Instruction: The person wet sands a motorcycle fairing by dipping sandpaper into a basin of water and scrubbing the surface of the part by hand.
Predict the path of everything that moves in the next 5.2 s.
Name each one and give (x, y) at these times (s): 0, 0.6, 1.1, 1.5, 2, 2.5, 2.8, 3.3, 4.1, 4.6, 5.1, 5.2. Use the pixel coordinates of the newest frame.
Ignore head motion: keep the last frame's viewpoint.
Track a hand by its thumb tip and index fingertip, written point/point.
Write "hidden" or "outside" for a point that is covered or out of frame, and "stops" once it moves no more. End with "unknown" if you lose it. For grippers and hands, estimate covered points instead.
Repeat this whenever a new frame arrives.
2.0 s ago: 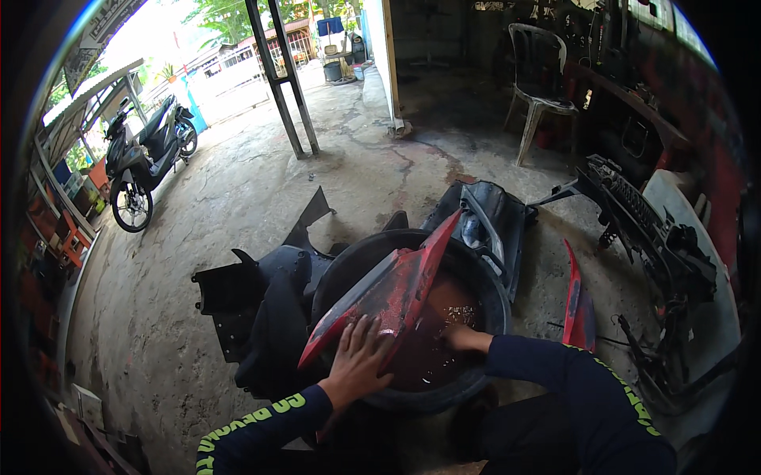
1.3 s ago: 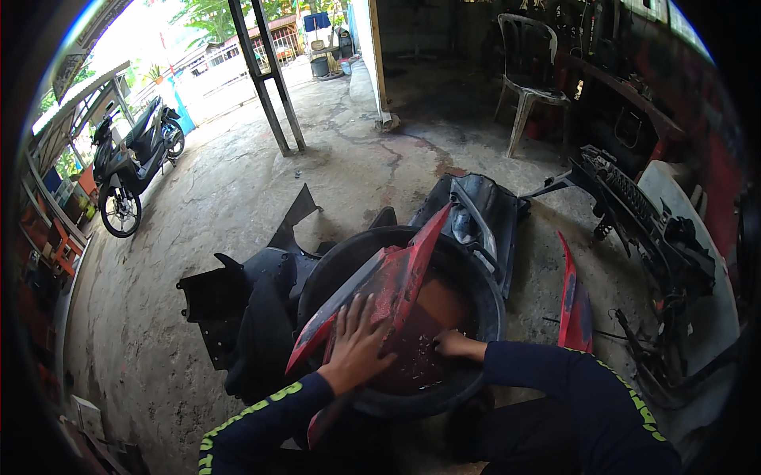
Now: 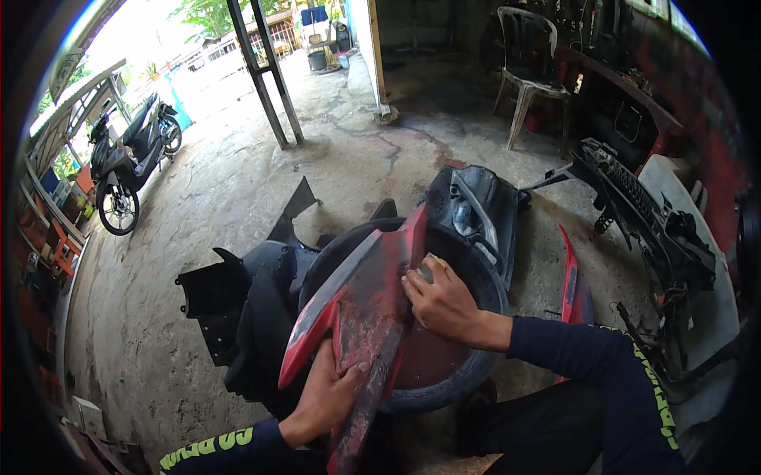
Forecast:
gray sandpaper with yellow sponge pad: (429, 270) (432, 277) (434, 279) (425, 281) (420, 293) (419, 293) (418, 294) (420, 284) (423, 268) (420, 281) (418, 293) hidden
left hand: (367, 358)/(355, 335) (385, 368)/(369, 344) (382, 377)/(366, 350) (378, 380)/(354, 347) (369, 380)/(356, 357) (368, 381)/(352, 357) (369, 381)/(354, 358) (374, 382)/(358, 359) (370, 381)/(356, 360) (367, 381)/(351, 357) (374, 383)/(350, 350) (375, 383)/(350, 350)
right hand: (415, 293)/(410, 272) (418, 298)/(414, 276) (417, 304)/(415, 281) (409, 305)/(406, 282) (405, 308)/(398, 286) (403, 311)/(398, 287) (405, 308)/(398, 285) (407, 303)/(401, 280) (405, 297)/(398, 274) (404, 300)/(398, 275) (404, 306)/(398, 282) (402, 290)/(397, 267)

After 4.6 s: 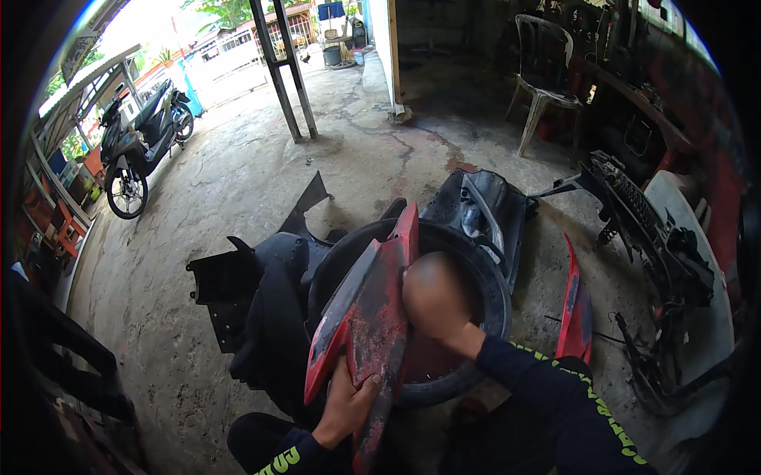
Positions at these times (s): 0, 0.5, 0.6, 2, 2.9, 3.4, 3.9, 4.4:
gray sandpaper with yellow sponge pad: (429, 280) (426, 292) hidden hidden hidden hidden (453, 284) hidden
right hand: (413, 298)/(408, 274) (412, 304)/(407, 281) (410, 289)/(407, 266) (403, 282)/(400, 263) (407, 294)/(405, 271) (404, 307)/(403, 285) (424, 311)/(415, 281) (420, 320)/(401, 285)

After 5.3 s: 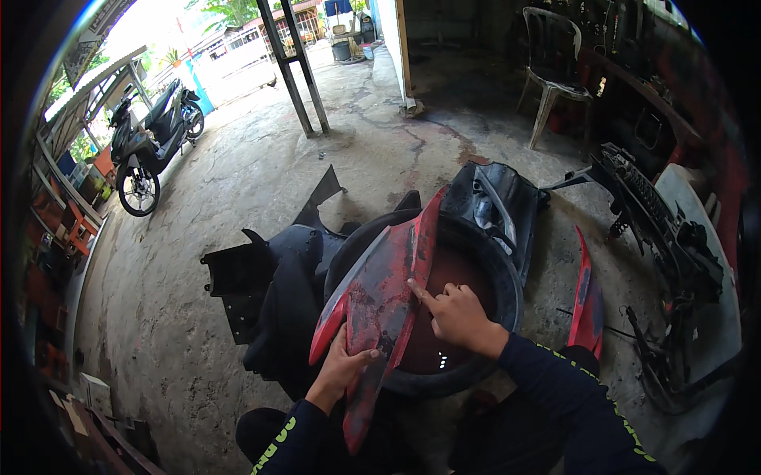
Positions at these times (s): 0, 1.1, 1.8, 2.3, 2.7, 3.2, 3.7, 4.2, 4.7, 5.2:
large scuffed red motorcycle fairing: (383, 297) (384, 298) (379, 292) (385, 276) (383, 276) (380, 280) (380, 280) (384, 274) stops
gray sandpaper with yellow sponge pad: hidden (443, 283) (428, 311) (436, 291) (436, 268) (430, 283) (421, 301) (440, 297) (440, 271) (446, 266)
left hand: (380, 350)/(363, 316) (385, 360)/(368, 327) (382, 339)/(365, 307) (387, 318)/(376, 293) (379, 311)/(369, 284) (375, 317)/(370, 289) (372, 317)/(369, 288) (374, 316)/(371, 285) (384, 319)/(372, 292) (393, 318)/(375, 291)
right hand: (438, 316)/(414, 278) (434, 315)/(416, 292) (421, 330)/(409, 309) (423, 321)/(411, 300) (427, 301)/(413, 281) (424, 312)/(405, 294) (420, 325)/(401, 309) (420, 318)/(404, 301) (422, 312)/(405, 292) (427, 306)/(417, 283)

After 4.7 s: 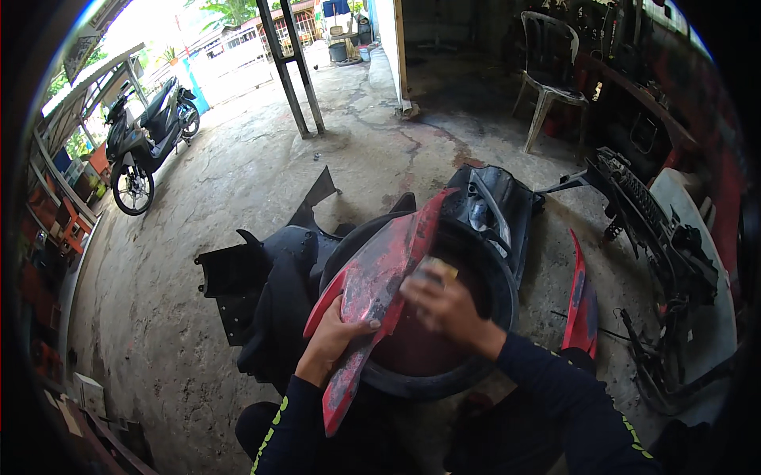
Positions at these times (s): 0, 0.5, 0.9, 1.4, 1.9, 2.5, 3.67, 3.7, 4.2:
gray sandpaper with yellow sponge pad: (433, 273) (439, 268) (430, 305) hidden hidden (442, 263) (431, 289) (434, 276) (441, 282)
left hand: (377, 321)/(364, 294) (386, 321)/(368, 294) (391, 317)/(370, 292) (395, 322)/(369, 295) (395, 321)/(369, 293) (387, 323)/(365, 296) (389, 331)/(366, 300) stops
right hand: (415, 315)/(399, 294) (420, 308)/(410, 285) (415, 326)/(408, 303) (420, 310)/(414, 284) (423, 296)/(419, 270) (418, 293)/(411, 269) (420, 298)/(411, 276) (422, 292)/(414, 270) (426, 297)/(419, 275)

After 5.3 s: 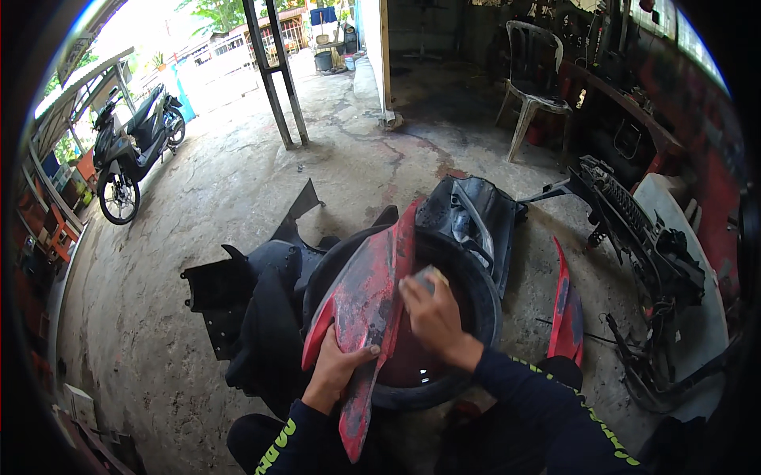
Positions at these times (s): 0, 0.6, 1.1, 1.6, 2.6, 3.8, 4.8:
large scuffed red motorcycle fairing: (369, 298) (370, 290) stops
gray sandpaper with yellow sponge pad: (426, 280) (427, 274) (421, 271) (412, 282) (410, 295) (398, 318) (421, 286)
left hand: (377, 346)/(353, 316) (376, 331)/(358, 308) (359, 319)/(350, 299) (358, 319)/(348, 298) (362, 326)/(362, 311) (362, 326)/(344, 293) (360, 329)/(342, 295)
right hand: (410, 299)/(402, 277) (406, 309)/(397, 288) (403, 310)/(390, 293) (406, 322)/(386, 304) (401, 323)/(383, 303) (401, 344)/(379, 329) (402, 325)/(387, 307)

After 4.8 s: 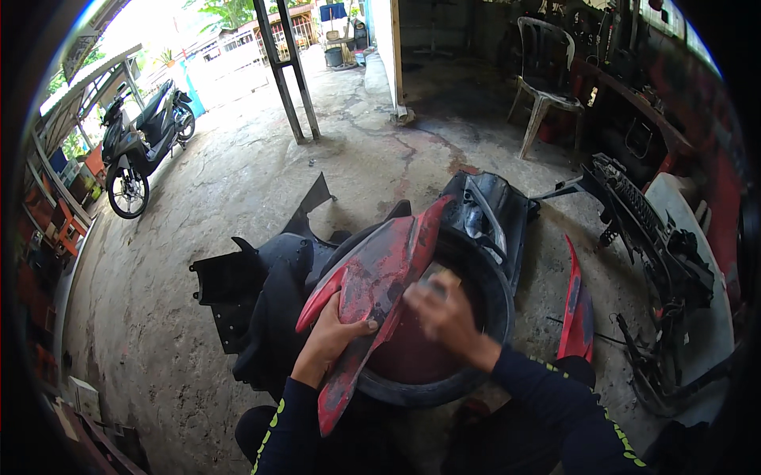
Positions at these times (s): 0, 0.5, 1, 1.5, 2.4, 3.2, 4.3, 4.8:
large scuffed red motorcycle fairing: (378, 281) (381, 283) (380, 283) (381, 283) (378, 283) (376, 270) stops
gray sandpaper with yellow sponge pad: (436, 280) (436, 271) (436, 269) (436, 271) (415, 315) (422, 298) (440, 291) (439, 289)
left hand: (373, 323)/(354, 289) (376, 322)/(360, 291) (378, 324)/(361, 293) (378, 322)/(363, 295) (371, 310)/(367, 293) (380, 298)/(371, 281) (397, 308)/(390, 291) (396, 318)/(396, 314)
right hand: (416, 320)/(402, 302) (418, 304)/(406, 285) (415, 307)/(404, 289) (418, 304)/(406, 287) (408, 333)/(394, 315) (417, 324)/(403, 307) (426, 317)/(415, 298) (422, 316)/(413, 297)

